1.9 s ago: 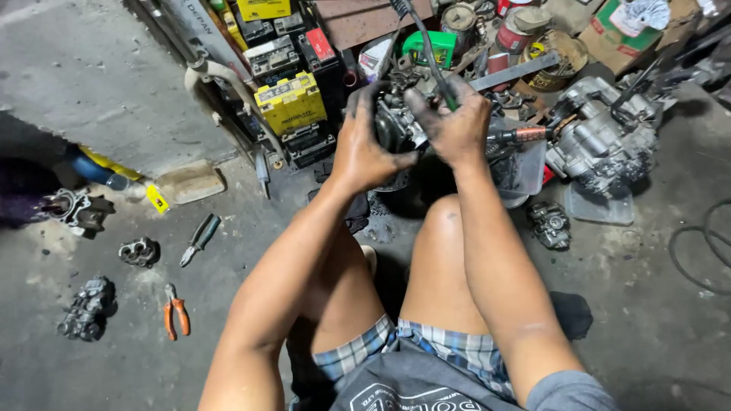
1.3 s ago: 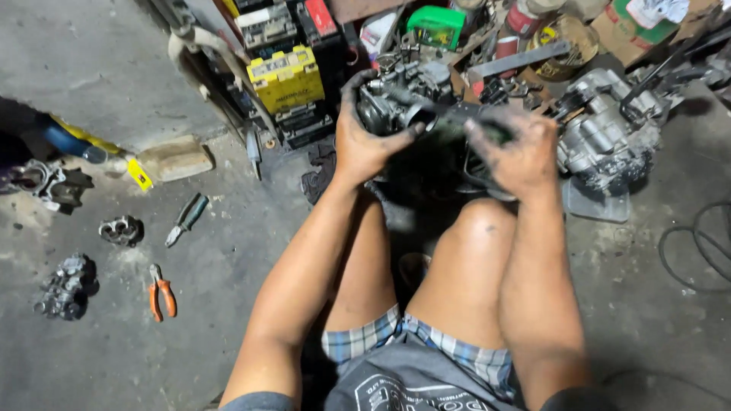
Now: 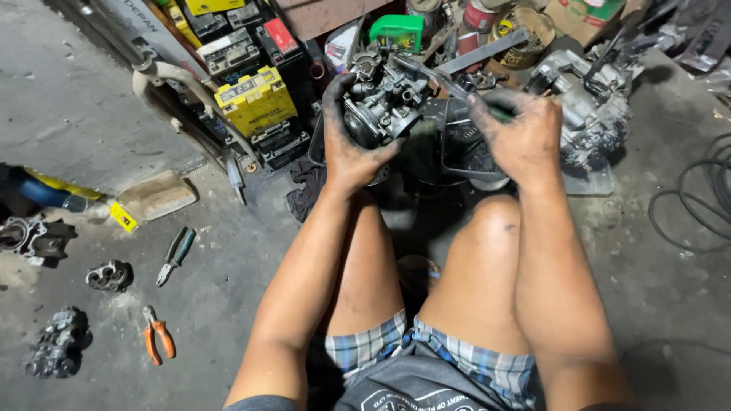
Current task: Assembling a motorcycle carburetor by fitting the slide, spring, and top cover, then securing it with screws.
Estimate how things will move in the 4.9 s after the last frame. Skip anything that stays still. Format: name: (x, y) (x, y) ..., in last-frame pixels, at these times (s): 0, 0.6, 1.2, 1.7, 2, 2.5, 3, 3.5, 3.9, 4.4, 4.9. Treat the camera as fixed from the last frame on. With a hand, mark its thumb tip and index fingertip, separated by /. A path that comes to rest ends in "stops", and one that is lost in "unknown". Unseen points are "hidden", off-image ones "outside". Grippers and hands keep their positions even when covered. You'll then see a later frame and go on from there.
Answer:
silver metal carburetor: (382, 100) (387, 109) (355, 98) (316, 97) (308, 93) (316, 96) (317, 96) (324, 89) stops
toothbrush with green and black handle: (451, 87) (467, 102) (415, 115) (378, 127) (402, 68) (368, 89) (379, 94) (395, 75) (387, 98) (394, 89) (401, 92)
left hand: (397, 133)/(346, 77) (386, 139)/(371, 94) (368, 131)/(317, 80) (276, 97)/(319, 96) (299, 102)/(304, 105) (321, 107)/(286, 105) (326, 109)/(286, 102) (314, 101)/(299, 109) (304, 96)/(320, 99) (313, 100)/(315, 109) (311, 98)/(316, 103)
right hand: (468, 97)/(479, 96) (481, 113)/(488, 108) (423, 124)/(429, 120) (391, 130)/(400, 125) (419, 85)/(418, 95) (385, 106)/(393, 112) (394, 108)/(399, 108) (415, 96)/(418, 101) (409, 108)/(411, 111) (413, 103)/(417, 104) (416, 104)/(417, 112)

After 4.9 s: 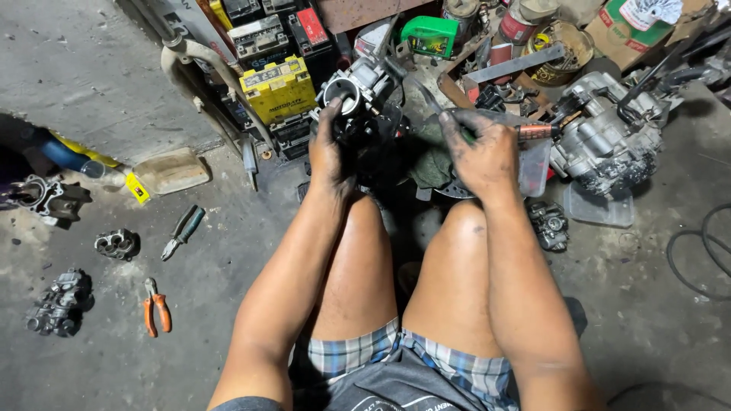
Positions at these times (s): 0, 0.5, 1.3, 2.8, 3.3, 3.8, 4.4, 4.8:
silver metal carburetor: (355, 92) (348, 87) (349, 89) (365, 102) (362, 99) (363, 103) (370, 102) (370, 104)
toothbrush with green and black handle: (432, 103) (427, 108) (419, 119) (457, 120) (479, 101) (462, 111) (440, 125) (456, 128)
left hand: (339, 97)/(344, 103) (334, 99)/(333, 107) (326, 100)/(321, 101) (386, 122)/(336, 92) (383, 119)/(328, 90) (381, 130)/(333, 102) (393, 128)/(347, 98) (397, 134)/(350, 96)
right hand: (445, 117)/(445, 125) (418, 152)/(424, 150) (443, 138)/(452, 123) (479, 129)/(485, 124) (500, 114)/(505, 111) (450, 158)/(445, 159) (464, 133)/(474, 128) (477, 132)/(492, 125)

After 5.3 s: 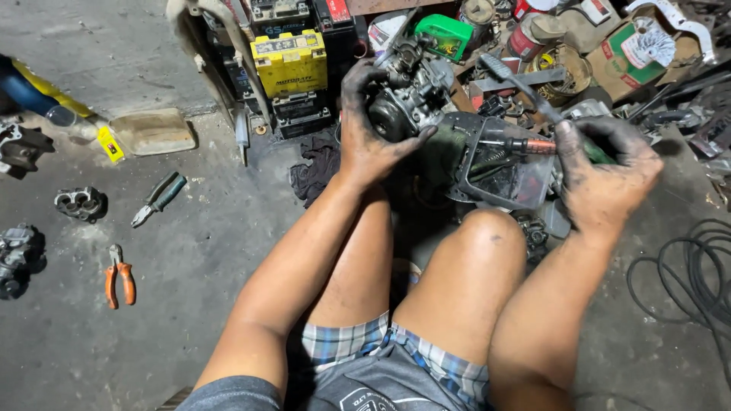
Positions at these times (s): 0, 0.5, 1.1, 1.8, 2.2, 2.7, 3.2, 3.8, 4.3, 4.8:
silver metal carburetor: (409, 91) (425, 118) (420, 106) (426, 111) (429, 121) (433, 122) (436, 126) (428, 122) stops
toothbrush with green and black handle: (546, 108) (478, 111) (541, 102) (516, 113) (496, 113) (500, 124) (504, 132) (492, 130) (501, 134) (515, 133)
left hand: (429, 128)/(381, 75) (445, 153)/(404, 90) (438, 140)/(378, 75) (442, 148)/(387, 78) (441, 164)/(399, 90) (442, 160)/(403, 92) (446, 173)/(411, 99) (440, 164)/(394, 94) (447, 166)/(395, 95) (442, 170)/(396, 98)
right hand: (565, 124)/(580, 122) (496, 120)/(511, 119) (561, 116)/(572, 126) (537, 122)/(547, 119) (519, 125)/(538, 117) (524, 132)/(535, 128) (526, 140)/(540, 134) (513, 142)/(523, 132) (523, 144)/(538, 145) (539, 149)/(547, 151)

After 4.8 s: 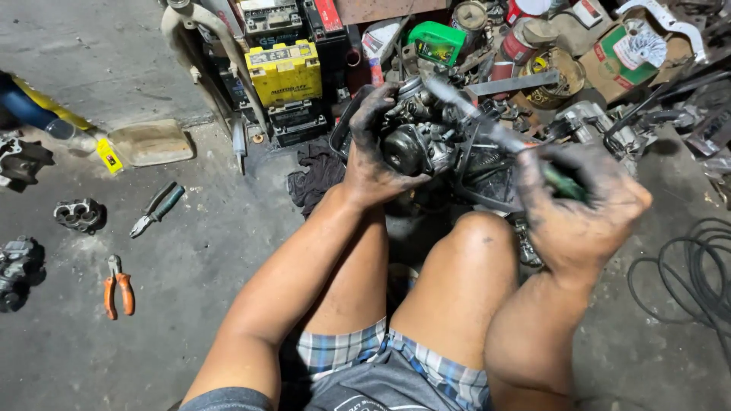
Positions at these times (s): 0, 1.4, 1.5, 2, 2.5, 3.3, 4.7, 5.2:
silver metal carburetor: (419, 132) (429, 132) (428, 133) (414, 117) (409, 109) (383, 84) (375, 93) (374, 91)
toothbrush with green and black handle: (504, 137) (499, 140) (489, 143) (546, 98) (521, 99) (491, 100) (440, 135) (441, 145)
left hand: (434, 174)/(386, 105) (433, 154)/(405, 111) (435, 159)/(406, 110) (435, 153)/(372, 89) (404, 128)/(342, 72) (354, 88)/(340, 86) (405, 108)/(329, 71) (403, 109)/(323, 73)
right hand: (527, 152)/(535, 154) (522, 155)/(537, 158) (509, 153)/(519, 152) (573, 117)/(574, 128) (438, 146)/(446, 139) (501, 124)/(504, 130) (457, 148)/(460, 143) (445, 159)/(460, 146)

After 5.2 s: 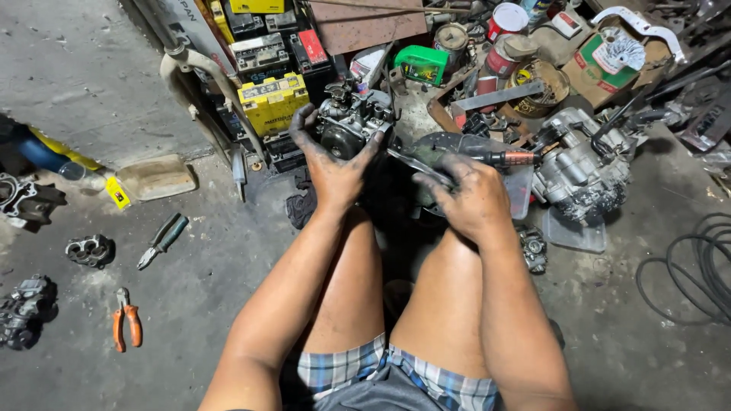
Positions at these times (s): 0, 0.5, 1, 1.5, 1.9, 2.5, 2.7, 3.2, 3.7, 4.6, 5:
silver metal carburetor: (352, 121) (354, 122) (355, 122) (354, 124) (352, 125) (352, 123) (351, 125) (351, 126) (319, 116) (319, 117) (331, 113)
toothbrush with green and black handle: (418, 167) (418, 167) (416, 169) (417, 165) (416, 167) (420, 168) (415, 169) (414, 168) (430, 152) (420, 149) (416, 148)
left hand: (380, 135)/(304, 109) (383, 138)/(307, 108) (385, 137)/(312, 107) (383, 138)/(306, 106) (378, 135)/(303, 107) (378, 137)/(304, 108) (379, 137)/(302, 107) (378, 138)/(302, 109) (333, 118)/(265, 117) (316, 118)/(270, 117) (314, 113)/(279, 115)
right hand: (423, 179)/(436, 166) (428, 176)/(430, 172) (432, 176)/(433, 172) (430, 172)/(435, 168) (433, 178)/(439, 165) (432, 180)/(438, 165) (428, 174)/(431, 170) (430, 175)/(436, 170) (445, 168)/(445, 161) (408, 171)/(407, 163) (420, 161)/(429, 144)

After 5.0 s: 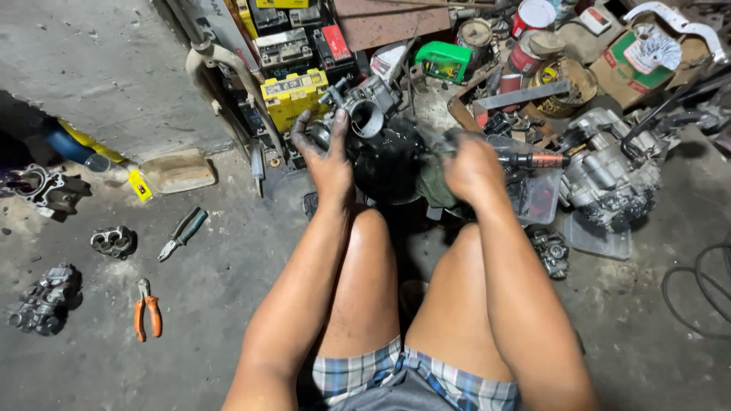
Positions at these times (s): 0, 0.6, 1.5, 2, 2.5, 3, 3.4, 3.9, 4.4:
silver metal carburetor: (356, 112) (373, 124) (374, 125) (372, 126) (374, 125) (372, 125) (373, 125) (364, 123) (372, 121)
toothbrush with green and black handle: (440, 148) (437, 157) (438, 158) (437, 162) (434, 165) (434, 165) (430, 158) (452, 159) (433, 163)
left hand: (340, 112)/(303, 113) (382, 124)/(326, 113) (400, 128)/(334, 102) (400, 131)/(331, 104) (399, 132)/(328, 105) (395, 134)/(326, 109) (398, 132)/(330, 104) (383, 128)/(318, 115) (369, 121)/(318, 115)
right hand: (443, 162)/(452, 144) (457, 186)/(460, 166) (460, 170)/(461, 168) (452, 179)/(458, 171) (451, 173)/(448, 167) (444, 183)/(453, 174) (454, 174)/(459, 173) (463, 165)/(464, 170) (446, 180)/(445, 172)

